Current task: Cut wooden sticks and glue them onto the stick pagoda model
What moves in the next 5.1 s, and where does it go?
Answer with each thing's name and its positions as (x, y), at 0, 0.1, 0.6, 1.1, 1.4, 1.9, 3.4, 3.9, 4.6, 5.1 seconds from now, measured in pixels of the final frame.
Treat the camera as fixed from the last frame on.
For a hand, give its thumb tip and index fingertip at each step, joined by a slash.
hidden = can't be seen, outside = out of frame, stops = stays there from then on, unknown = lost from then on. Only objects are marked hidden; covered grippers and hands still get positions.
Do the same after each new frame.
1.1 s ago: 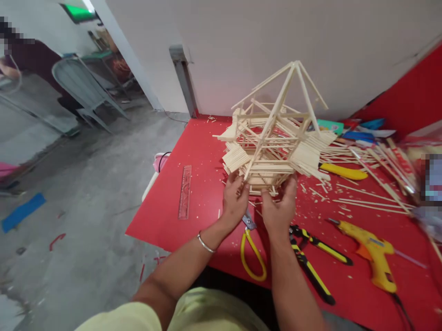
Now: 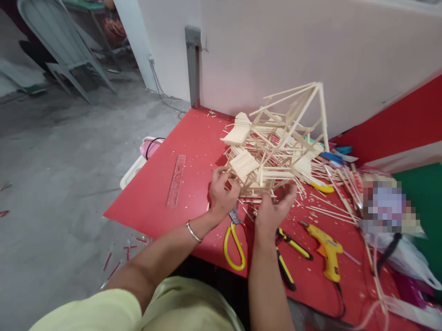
wooden stick pagoda model: (271, 152) (271, 153) (268, 153) (282, 151) (293, 148) (290, 146) (265, 149) stops
left hand: (235, 178)/(236, 178) (226, 169)/(228, 170) (221, 152)/(231, 150) (228, 157)/(240, 143) unknown
right hand: (266, 190)/(293, 182) (266, 191)/(293, 183) (266, 192)/(294, 185) (282, 193)/(308, 189) (292, 195)/(320, 195) (299, 196)/(324, 193) (266, 191)/(285, 181) stops

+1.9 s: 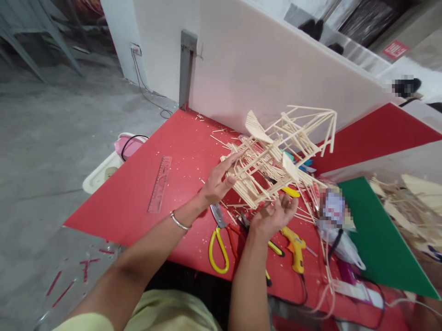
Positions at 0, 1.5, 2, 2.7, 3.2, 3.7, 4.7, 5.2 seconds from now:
wooden stick pagoda model: (275, 158) (251, 157) (249, 156) (251, 159) (251, 159) (252, 159) (247, 156) (246, 157)
right hand: (278, 201)/(296, 198) (251, 196)/(266, 187) (247, 196)/(263, 185) (249, 195)/(264, 184) (249, 196)/(265, 185) (249, 196)/(266, 186) (245, 194)/(260, 184) unknown

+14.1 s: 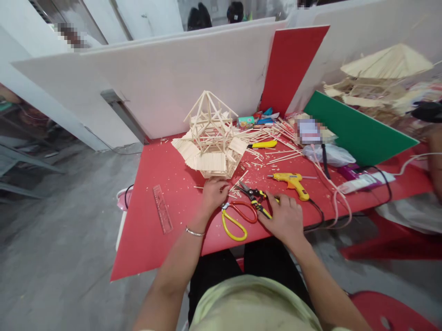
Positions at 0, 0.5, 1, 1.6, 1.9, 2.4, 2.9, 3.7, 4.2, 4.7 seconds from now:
left hand: (228, 186)/(231, 186) (232, 184)/(233, 186) (216, 178)/(215, 174) (221, 179)/(219, 176) (221, 181)/(223, 179) (229, 185)/(231, 183) (227, 184)/(230, 184) (220, 186)/(223, 186) (231, 190)/(230, 192) (233, 184)/(238, 190)
right hand: (261, 209)/(270, 192) (263, 207)/(274, 193) (263, 207)/(275, 194) (260, 204)/(268, 192) (247, 192)/(246, 192) (238, 186)/(238, 186) (248, 178)/(242, 176) (242, 188)/(244, 189) (234, 191)/(232, 192) (248, 182)/(245, 184)

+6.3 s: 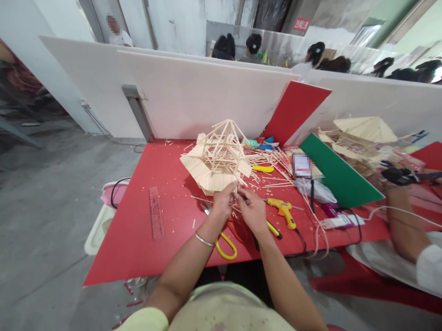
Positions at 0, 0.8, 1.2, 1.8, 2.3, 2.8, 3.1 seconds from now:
black and yellow snips: (267, 226) (256, 217) (269, 224) (256, 225) (255, 226) (258, 231) (260, 239)
short wooden stick: (235, 192) (238, 207) (237, 205) (237, 207) (238, 208) (240, 217) (239, 222)
left hand: (238, 183)/(233, 187) (240, 203)/(239, 203) (238, 203)/(237, 204) (238, 205)/(236, 207) (239, 209)/(236, 210) (242, 216)/(241, 218) (249, 228)/(245, 233)
right hand: (238, 195)/(235, 190) (256, 238)/(262, 215) (266, 239)/(272, 219) (254, 240)/(260, 218) (252, 238)/(258, 217) (256, 243)/(259, 225) (261, 253)/(260, 233)

